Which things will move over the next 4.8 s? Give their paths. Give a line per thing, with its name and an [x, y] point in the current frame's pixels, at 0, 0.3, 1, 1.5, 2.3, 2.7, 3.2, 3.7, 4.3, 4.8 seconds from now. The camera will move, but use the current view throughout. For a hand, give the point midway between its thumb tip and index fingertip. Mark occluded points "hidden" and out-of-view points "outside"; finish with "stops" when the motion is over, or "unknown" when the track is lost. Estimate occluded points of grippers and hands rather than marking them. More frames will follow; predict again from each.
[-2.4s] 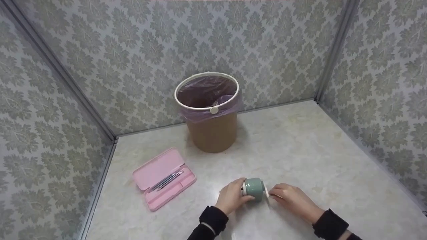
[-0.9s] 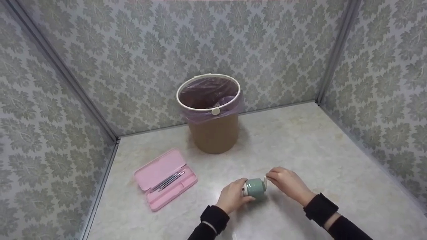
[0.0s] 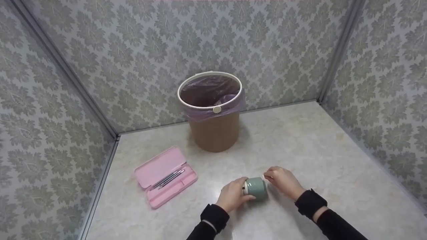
right hand: [261, 176] [261, 178] [264, 188] [263, 190] [263, 193] [264, 194] [264, 194] [265, 196] [267, 196] [267, 192]

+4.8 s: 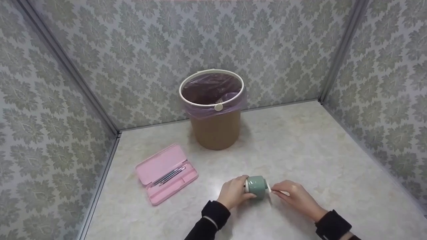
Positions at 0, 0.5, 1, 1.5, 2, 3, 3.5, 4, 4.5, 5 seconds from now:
right hand: [268, 190] [267, 182] [264, 173] [262, 172] [262, 177] [263, 190] [264, 192] [264, 194] [266, 194] [269, 193]

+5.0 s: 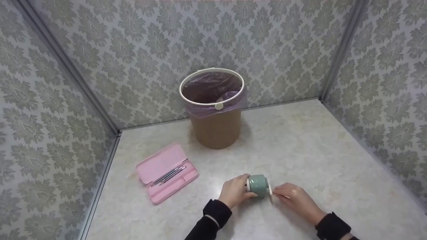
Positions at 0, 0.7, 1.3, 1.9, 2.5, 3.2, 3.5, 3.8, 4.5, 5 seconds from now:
right hand: [270, 192] [270, 187] [270, 185] [270, 185] [268, 184] [268, 184] [267, 176] [265, 171] [262, 173] [263, 178]

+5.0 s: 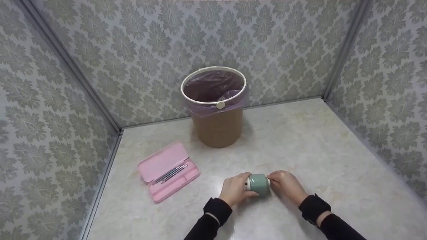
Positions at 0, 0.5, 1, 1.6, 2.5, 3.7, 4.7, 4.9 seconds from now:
right hand: [264, 178] [265, 187] [265, 191] [267, 194] [271, 192] [269, 177] [264, 171] [264, 173]

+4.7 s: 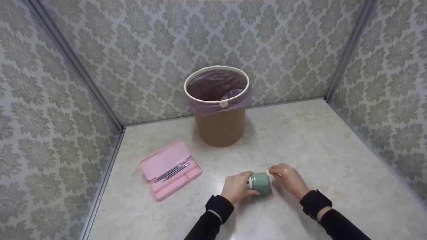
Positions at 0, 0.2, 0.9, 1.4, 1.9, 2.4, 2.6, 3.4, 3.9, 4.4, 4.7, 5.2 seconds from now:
right hand: [266, 171] [265, 173] [267, 185] [268, 189] [269, 191] [270, 192] [272, 191] [272, 179] [268, 171] [267, 170] [266, 172] [267, 175]

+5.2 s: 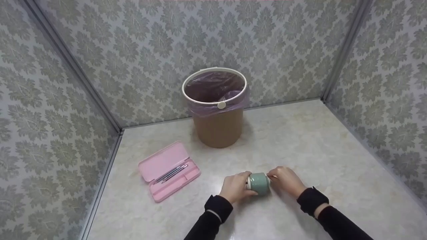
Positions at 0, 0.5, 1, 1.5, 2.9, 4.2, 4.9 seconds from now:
right hand: [265, 176] [268, 182] [268, 185] [268, 189] [271, 187] [269, 174] [266, 170]

